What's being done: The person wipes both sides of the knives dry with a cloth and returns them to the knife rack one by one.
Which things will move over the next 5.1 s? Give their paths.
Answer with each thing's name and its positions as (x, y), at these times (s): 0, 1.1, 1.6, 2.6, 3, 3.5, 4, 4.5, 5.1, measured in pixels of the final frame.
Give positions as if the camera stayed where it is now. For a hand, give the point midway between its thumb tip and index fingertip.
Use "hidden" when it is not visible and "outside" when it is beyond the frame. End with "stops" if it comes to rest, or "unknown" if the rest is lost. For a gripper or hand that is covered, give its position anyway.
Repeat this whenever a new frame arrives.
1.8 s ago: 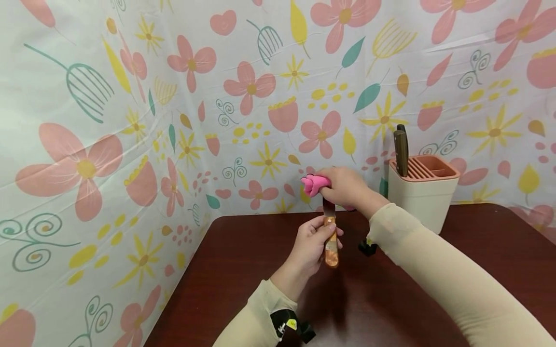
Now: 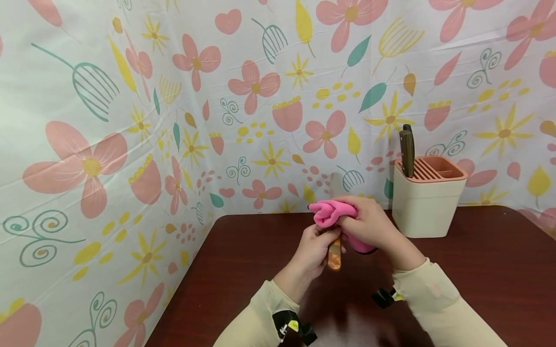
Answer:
knife with orange wooden handle: (334, 241) (329, 217) (333, 218) (333, 222) (332, 223) (332, 227) (332, 242) stops
pink cloth: (337, 215) (331, 163) (327, 172) (329, 189) (327, 199) (331, 209) (337, 217) (342, 220) (350, 224)
right hand: (342, 209) (340, 160) (339, 171) (340, 189) (338, 200) (339, 209) (340, 213) (344, 213) (350, 214)

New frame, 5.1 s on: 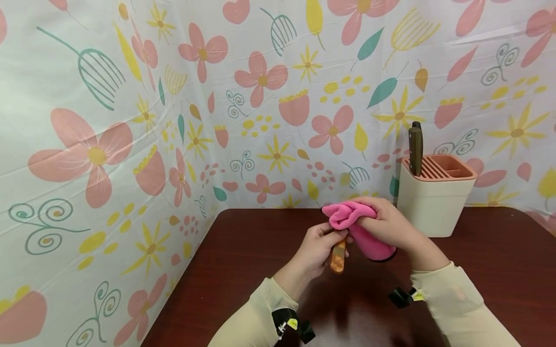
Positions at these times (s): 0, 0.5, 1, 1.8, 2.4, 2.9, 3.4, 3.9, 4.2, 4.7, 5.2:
knife with orange wooden handle: (340, 242) (336, 218) (338, 217) (337, 219) (336, 219) (337, 220) (335, 224) (335, 243) (336, 245) (331, 218) (331, 201)
pink cloth: (356, 222) (365, 213) (355, 167) (330, 175) (331, 185) (334, 196) (337, 208) (341, 216) (346, 218) (360, 218) (337, 230)
left hand: (359, 231) (353, 224) (354, 226) (353, 225) (353, 225) (353, 227) (352, 227) (353, 230) (355, 232) (342, 217) (336, 218)
right hand: (356, 212) (368, 197) (359, 157) (341, 175) (342, 184) (342, 195) (341, 204) (344, 211) (348, 213) (362, 205) (343, 223)

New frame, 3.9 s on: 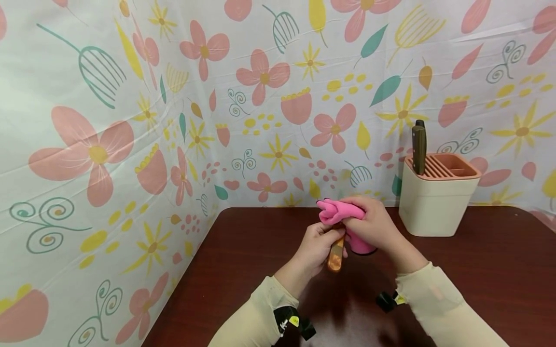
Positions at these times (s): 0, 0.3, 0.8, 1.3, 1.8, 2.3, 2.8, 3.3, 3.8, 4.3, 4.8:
knife with orange wooden handle: (337, 243) (338, 245) (334, 217) (333, 200) (326, 211) (321, 213) (324, 213) (330, 207) (335, 200) (334, 201) (327, 211)
pink cloth: (344, 215) (348, 218) (363, 217) (339, 229) (333, 242) (333, 253) (339, 258) (358, 234) (342, 227) (341, 231) (335, 240)
left hand: (356, 229) (358, 232) (345, 216) (339, 217) (333, 217) (329, 216) (331, 215) (339, 217) (340, 219) (339, 221) (333, 217)
right hand: (347, 211) (351, 212) (365, 204) (345, 223) (339, 236) (335, 245) (340, 250) (356, 223) (350, 219) (348, 223) (340, 232)

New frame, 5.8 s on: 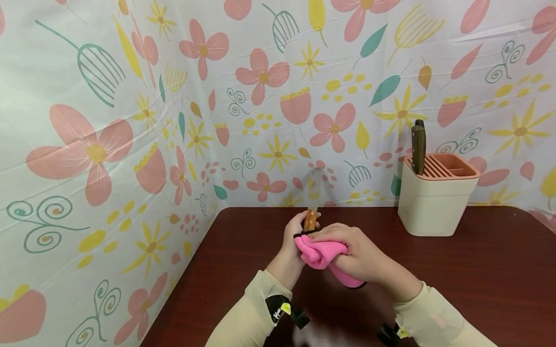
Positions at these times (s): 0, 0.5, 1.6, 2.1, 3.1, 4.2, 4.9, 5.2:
knife with orange wooden handle: (312, 211) (312, 212) (314, 209) (316, 210) (322, 214) (321, 214) (321, 228) (318, 229)
pink cloth: (326, 255) (325, 257) (338, 252) (357, 228) (319, 168) (317, 192) (317, 204) (317, 208)
left hand: (323, 213) (324, 215) (326, 215) (330, 214) (335, 214) (334, 215) stops
right hand: (330, 246) (328, 249) (338, 241) (355, 216) (328, 164) (326, 192) (322, 204) (320, 206)

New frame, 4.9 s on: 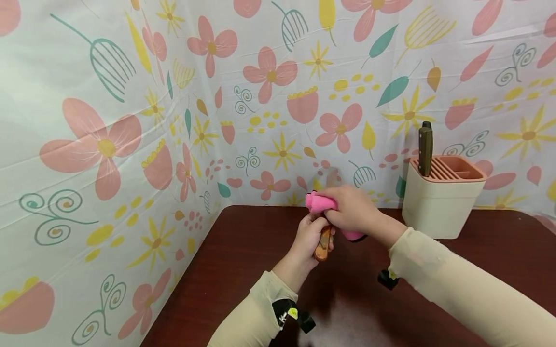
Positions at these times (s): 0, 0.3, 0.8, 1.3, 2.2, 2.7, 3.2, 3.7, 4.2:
knife with orange wooden handle: (327, 227) (324, 229) (324, 229) (326, 211) (330, 215) (327, 215) (326, 220) (328, 224) (325, 227)
pink cloth: (323, 204) (323, 208) (336, 214) (350, 164) (330, 173) (325, 188) (327, 205) (337, 214) (341, 221)
right hand: (327, 204) (326, 206) (331, 204) (347, 156) (337, 170) (331, 186) (331, 204) (339, 208) (339, 211)

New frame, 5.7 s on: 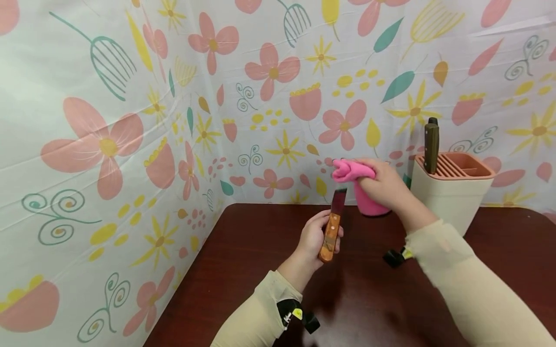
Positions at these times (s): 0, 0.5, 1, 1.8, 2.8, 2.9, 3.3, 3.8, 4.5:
knife with orange wooden handle: (335, 213) (337, 215) (333, 213) (332, 224) (336, 231) (335, 236) (336, 210) (329, 211) (325, 212)
pink cloth: (357, 179) (345, 168) (335, 181) (341, 212) (358, 225) (354, 227) (342, 234) (337, 245) (339, 255)
left hand: (344, 215) (347, 216) (344, 213) (343, 220) (348, 220) (346, 220) (342, 218) (337, 214) (331, 214)
right hand: (361, 169) (355, 164) (344, 179) (347, 209) (357, 212) (355, 217) (349, 228) (344, 237) (345, 247)

